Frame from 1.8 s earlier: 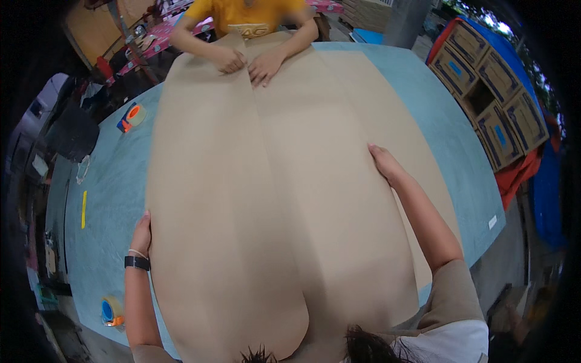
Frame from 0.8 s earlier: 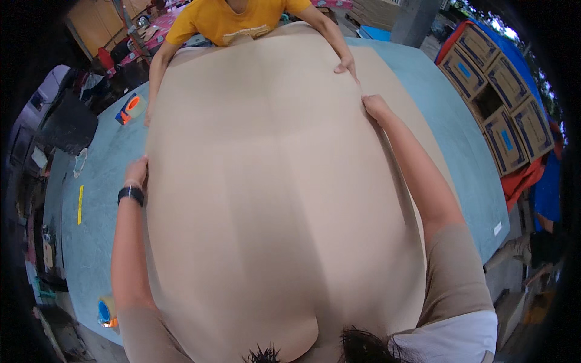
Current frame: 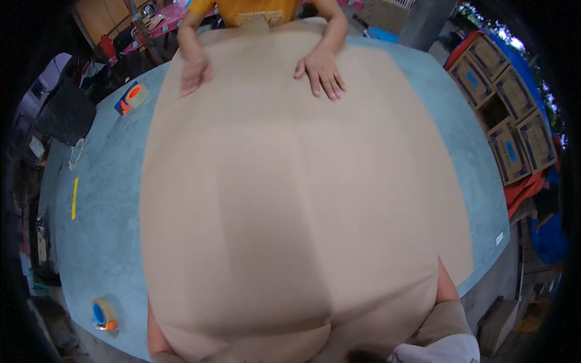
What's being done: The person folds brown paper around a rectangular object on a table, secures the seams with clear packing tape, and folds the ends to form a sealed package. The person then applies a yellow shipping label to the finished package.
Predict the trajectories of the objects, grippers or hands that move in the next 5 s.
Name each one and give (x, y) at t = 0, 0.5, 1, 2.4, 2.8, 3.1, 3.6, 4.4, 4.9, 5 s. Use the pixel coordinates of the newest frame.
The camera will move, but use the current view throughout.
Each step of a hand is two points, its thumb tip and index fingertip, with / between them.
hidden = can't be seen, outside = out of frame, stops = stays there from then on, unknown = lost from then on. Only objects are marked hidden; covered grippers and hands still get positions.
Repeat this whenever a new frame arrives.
brown paper-wrapped package: (286, 168) (267, 202) (273, 214) (272, 202) (265, 185) (272, 170) (250, 196) (306, 173) (292, 161) (271, 160)
left hand: (144, 249)/(158, 253) (138, 239)/(155, 239) (143, 239)/(154, 233) (308, 244)/(292, 209) (200, 162)/(207, 166) (162, 132)/(163, 142) (167, 244)/(149, 224) (341, 182)/(322, 193) (345, 194)/(329, 206) (341, 196)/(324, 206)
right hand: (414, 205)/(404, 208) (430, 200)/(418, 202) (431, 186)/(414, 193) (278, 160)/(269, 131) (294, 224)/(278, 195) (294, 234)/(279, 207) outside/(336, 352) (438, 248)/(426, 242) (377, 96)/(377, 100) (361, 75)/(361, 77)

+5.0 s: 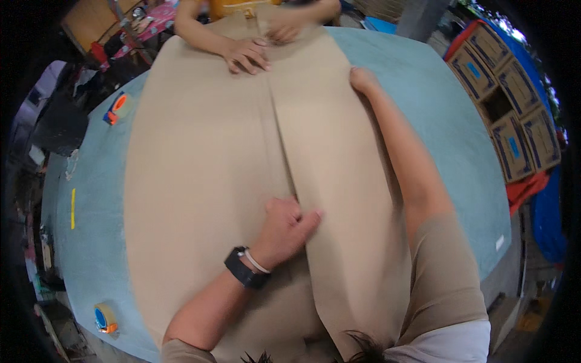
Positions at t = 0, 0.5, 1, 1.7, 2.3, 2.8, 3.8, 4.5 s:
brown paper-wrapped package: (254, 168) (260, 179) (251, 204) (244, 217) stops
light blue and orange tape dispenser: (105, 319) (105, 319) (105, 319) (105, 319) (104, 310) (227, 192) (323, 193) (305, 86)
left hand: (318, 212)/(301, 221) (320, 195)/(301, 206) (144, 214)/(148, 210) (274, 216)/(262, 182) (120, 311)/(107, 306) (250, 201)/(237, 177) (325, 258)/(325, 218) (343, 289)/(338, 235)
right hand: (352, 71)/(352, 73) (397, 160)/(400, 166) (380, 197)/(404, 178) (278, 223)/(292, 188) (314, 217)/(313, 188) (294, 231)/(299, 200) (314, 271)/(320, 239) (300, 54)/(312, 45)

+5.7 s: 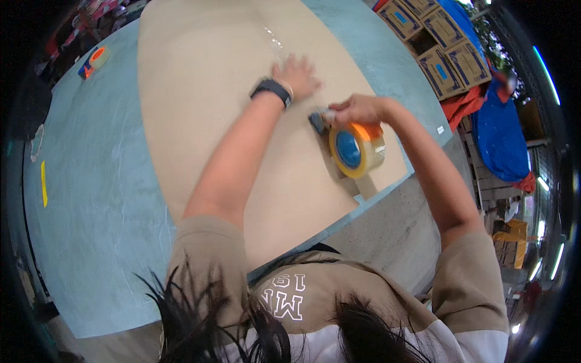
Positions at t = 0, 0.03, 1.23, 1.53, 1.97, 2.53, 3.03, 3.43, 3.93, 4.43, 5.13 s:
light blue and orange tape dispenser: (350, 143) (358, 154) (320, 70) (324, 84) (310, 78) (296, 53) (292, 47) (314, 70) (371, 201) (409, 251) (356, 168)
left hand: (328, 89)/(320, 70) (331, 99)/(324, 76) (274, 65)/(274, 69) (315, 51)/(310, 60) (269, 33)/(267, 38) (252, 4)/outside (262, 22)/(258, 10) (277, 34)/(272, 22) (332, 142)/(333, 116) (335, 166)/(339, 143) (340, 129)/(339, 139)
right hand: (342, 128)/(343, 117) (350, 139)/(349, 127) (315, 96)/(335, 53) (317, 115)/(333, 67) (314, 114)/(319, 67) (286, 35)/(293, 38) (272, 28)/(286, 39) (291, 55)/(305, 62) (359, 190)/(352, 167) (411, 250)/(379, 225) (354, 195)/(371, 149)

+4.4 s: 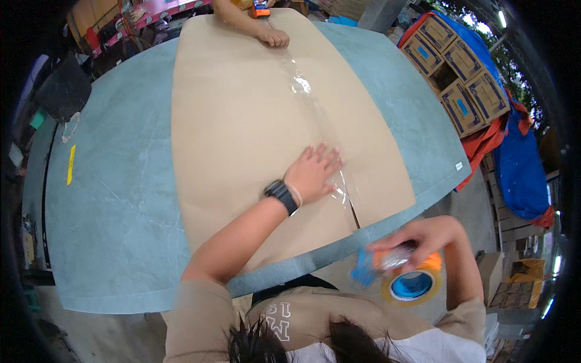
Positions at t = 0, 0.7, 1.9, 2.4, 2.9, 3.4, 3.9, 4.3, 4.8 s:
light blue and orange tape dispenser: (402, 274) (347, 188) (323, 116) (351, 153) (362, 246) (409, 261) (416, 174) (420, 177) (419, 143)
left hand: (334, 189)/(339, 166) (334, 150)/(335, 160) (275, 43)/(270, 28) (296, 78)/(290, 63) (330, 158)/(334, 134) (337, 183)/(347, 157) (339, 170)/(337, 147) (314, 107)/(305, 89) (286, 215)/(284, 193)
right hand: (403, 272)/(372, 247) (346, 215)/(364, 169) (316, 94)/(324, 105) (356, 155)/(356, 133) (363, 248)/(363, 220) (398, 249)/(395, 243) (409, 186)/(420, 168) (413, 206)/(426, 197) (432, 148)/(437, 134)

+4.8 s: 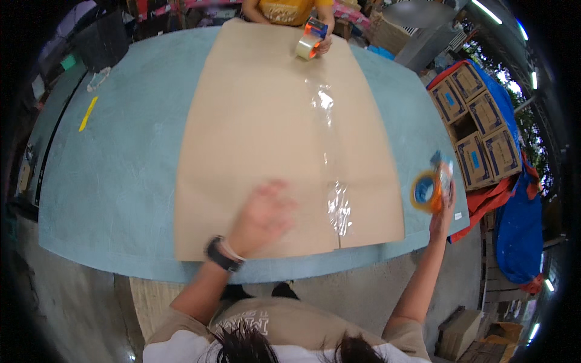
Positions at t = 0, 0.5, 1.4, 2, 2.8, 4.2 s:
light blue and orange tape dispenser: (430, 186) (330, 71) (440, 201) (417, 222) stops
left hand: (284, 217)/(289, 195) (150, 205)/(139, 200) (184, 162)/(197, 158) (197, 174)/(215, 175) (211, 204)/(208, 161) (222, 221)/(217, 199)
right hand: (442, 195)/(450, 183) (331, 73)/(347, 64) (428, 207)/(435, 192) (202, 249)/(209, 228) (279, 243)/(275, 227) (236, 219)/(239, 204)

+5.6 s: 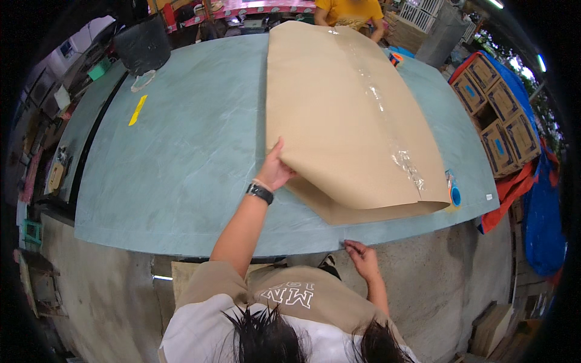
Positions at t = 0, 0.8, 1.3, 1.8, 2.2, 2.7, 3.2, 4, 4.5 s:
brown paper-wrapped package: (345, 109) (352, 110) (347, 111) (349, 115) (368, 123) (373, 122) (375, 120) (381, 121) (394, 124)
left hand: (278, 137)/(301, 144) (276, 142)/(290, 151) (288, 142)/(299, 147) (302, 162)/(310, 161) (363, 247)/(363, 253) (421, 151)/(420, 133) (407, 167)/(397, 152) (403, 164)/(403, 149) (423, 135)/(418, 118)
right hand: (351, 248)/(349, 243) (329, 208)/(328, 200) (375, 234)/(373, 228) (370, 242)/(368, 237) (406, 237)/(408, 230) (410, 198)/(421, 188) (413, 184)/(420, 170) (404, 193)/(399, 183) (401, 214)/(392, 209)

